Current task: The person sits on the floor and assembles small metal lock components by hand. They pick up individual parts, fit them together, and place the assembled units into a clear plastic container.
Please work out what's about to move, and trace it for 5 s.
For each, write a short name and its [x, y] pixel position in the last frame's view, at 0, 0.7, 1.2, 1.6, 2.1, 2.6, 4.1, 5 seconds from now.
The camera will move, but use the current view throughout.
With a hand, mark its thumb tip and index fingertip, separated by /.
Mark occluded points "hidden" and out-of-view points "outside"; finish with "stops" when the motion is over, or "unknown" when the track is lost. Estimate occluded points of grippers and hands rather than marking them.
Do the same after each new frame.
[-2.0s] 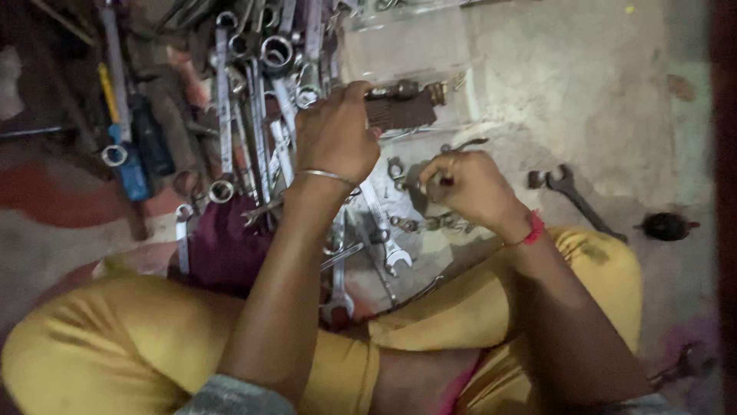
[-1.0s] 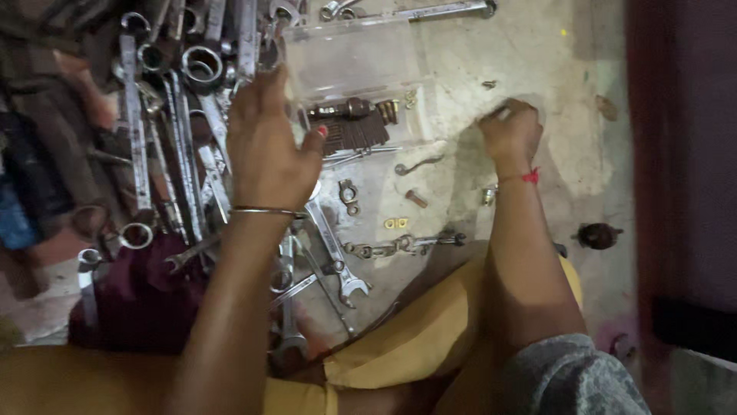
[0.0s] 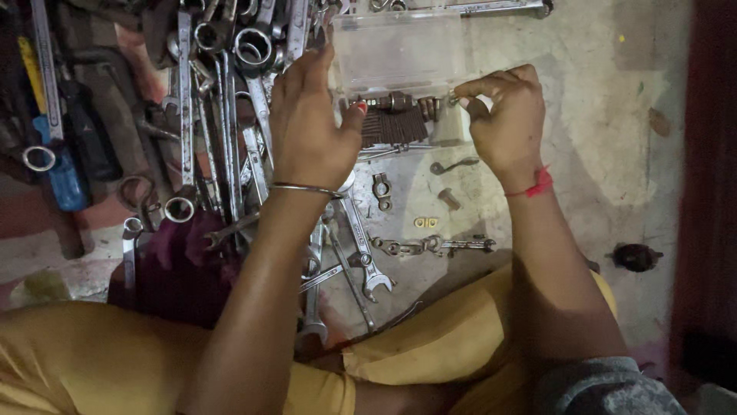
left hand: [357, 109]/[324, 44] [358, 114]/[325, 52] [359, 110]/[327, 51] [358, 110]/[326, 52] [360, 111]/[328, 51] [361, 110]/[329, 49] [360, 111]/[328, 53] [365, 108]/[341, 50]
right hand: [466, 103]/[460, 92] [462, 106]/[451, 99] [480, 103]/[464, 96] [469, 115]/[445, 102] [473, 112]/[457, 104] [468, 103]/[462, 101] [474, 105]/[471, 102] [452, 195]/[464, 194]

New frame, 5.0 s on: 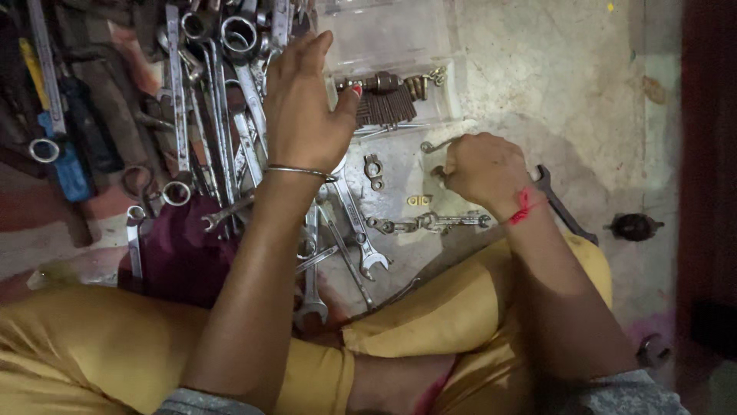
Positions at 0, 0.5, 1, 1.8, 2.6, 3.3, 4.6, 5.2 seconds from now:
rusty hex bolt: [440, 174] [442, 140] [444, 101] [441, 99] [443, 107] [441, 105] [430, 102] [430, 102]
left hand: [351, 92]/[324, 34] [350, 92]/[320, 33] [348, 95]/[318, 39] [346, 97]/[315, 41] [345, 95]/[313, 41] [345, 96]/[314, 41] [332, 87]/[302, 37] [326, 67]/[310, 18]
right hand: [444, 179]/[457, 177] [461, 144]/[459, 134] [456, 101]/[454, 87] [451, 109]/[450, 103] [452, 120]/[443, 106] [449, 119]/[439, 101] [453, 91]/[449, 81] [420, 94]/[417, 89]

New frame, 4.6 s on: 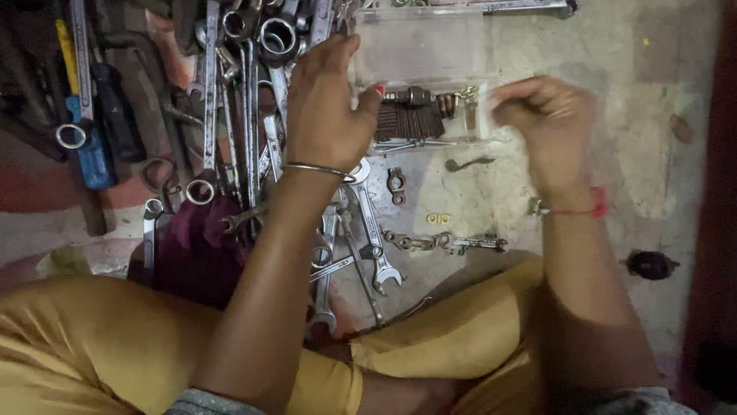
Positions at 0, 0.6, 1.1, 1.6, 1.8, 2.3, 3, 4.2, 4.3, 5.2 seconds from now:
small steel nut: [389, 235] [389, 235] [389, 235] [389, 235] [389, 235] [418, 176] [466, 79] hidden hidden hidden
left hand: [374, 88]/[351, 34] [373, 68]/[364, 16] [377, 68]/[367, 22] [371, 86]/[369, 54] [374, 123]/[374, 111] [374, 147]/[369, 133] [393, 153]/[383, 100] [450, 170]/[438, 171] [456, 205]/[447, 203] [431, 231]/[441, 223]
right hand: [497, 103]/[495, 92] [460, 102]/[459, 97] [462, 103]/[459, 97] [435, 199]/[426, 191] [401, 227]/[406, 217] [402, 238]/[406, 232] [472, 86]/[468, 72] [491, 153]/[495, 137] [490, 212]/[492, 193] [470, 255]/[483, 246]

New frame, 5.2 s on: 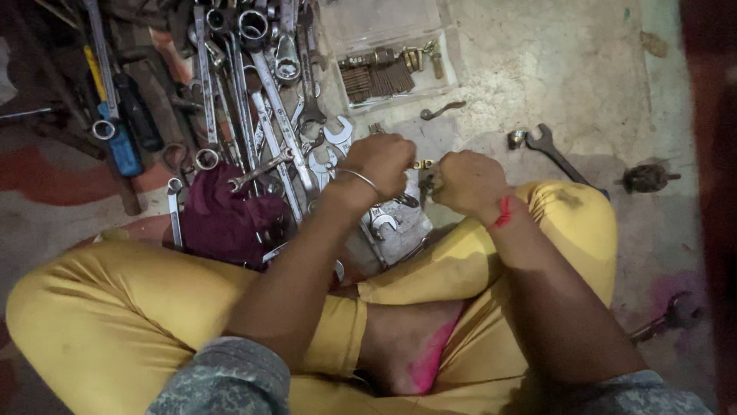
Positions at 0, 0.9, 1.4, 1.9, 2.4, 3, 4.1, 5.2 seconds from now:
pair of brass square washers: [423, 164] [423, 164] [423, 164] [423, 164] [423, 164] [423, 164] [423, 164] [401, 98]
left hand: [397, 175]/[405, 168] [371, 85]/[371, 66] [366, 66]/[359, 48] [362, 65]/[358, 49] [359, 62]/[353, 46] [353, 54]/[336, 28] [345, 58]/[325, 26] [353, 92]/[356, 86]
right hand: [438, 194]/[449, 185] [425, 78]/[423, 45] [398, 60]/[404, 51] [389, 60]/[412, 45] [397, 61]/[385, 34] [421, 30]/[408, 12] [419, 51]/[408, 40] [407, 108]/[405, 104]

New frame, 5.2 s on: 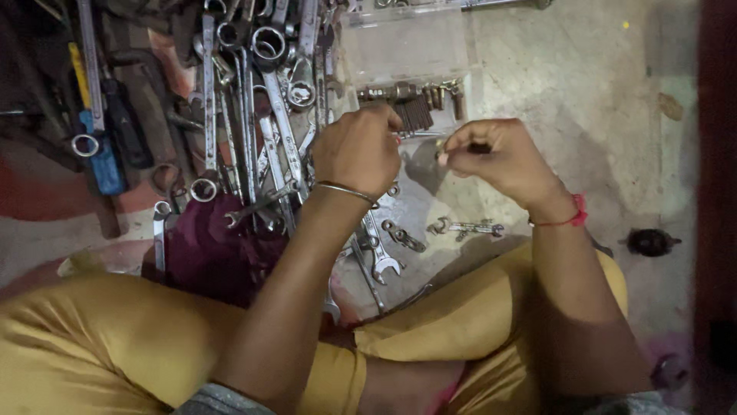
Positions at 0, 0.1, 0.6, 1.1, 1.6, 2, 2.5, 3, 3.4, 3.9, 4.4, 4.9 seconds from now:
pair of brass square washers: [441, 145] [447, 125] [415, 95] [362, 108] [355, 106] [353, 104] [354, 109] [360, 105] stops
left hand: [392, 137]/[395, 130] [381, 137]/[385, 129] [338, 137]/[339, 137] [340, 140]/[341, 135] [342, 139]/[345, 128] [343, 138]/[345, 129] [346, 135]/[349, 129] [354, 130]/[347, 132] [351, 131]/[355, 129] [376, 157]/[371, 154] [402, 183]/[401, 178] [398, 184]/[398, 180]
right hand: [449, 159]/[446, 154] [452, 138]/[446, 136] [421, 108]/[418, 102] [378, 113]/[379, 110] [368, 110]/[371, 108] [360, 112]/[377, 115] [363, 128]/[369, 123] [368, 130]/[366, 119] [422, 108]/[428, 91] [492, 169]/[492, 159] [464, 241]/[490, 230] [468, 236]/[471, 234]

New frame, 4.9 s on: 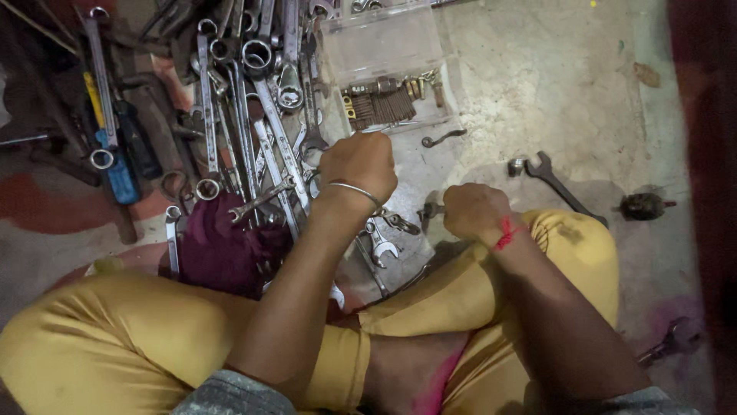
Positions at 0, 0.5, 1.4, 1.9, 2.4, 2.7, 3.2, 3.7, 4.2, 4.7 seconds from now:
shiny hex nut: hidden hidden hidden [408, 201] [395, 187] [368, 151] [347, 143] hidden hidden hidden
small silver nut: hidden hidden hidden hidden hidden hidden hidden [431, 162] [438, 145] [441, 134]
left hand: [378, 168]/[379, 165] [441, 198]/[442, 184] [346, 146]/[347, 130] [409, 202]/[396, 197] [398, 188]/[388, 187] [358, 151]/[363, 153] [337, 137]/[339, 135] [326, 127]/[334, 123] [362, 148]/[367, 143] [345, 146]/[345, 121]
right hand: [454, 215]/[457, 213] [446, 185]/[444, 203] [479, 190]/[487, 179] [429, 188]/[436, 192] [423, 219]/[429, 212] [403, 247]/[401, 244] [405, 202]/[404, 198] [435, 161]/[441, 157] [445, 152]/[439, 136] [443, 138]/[437, 125]

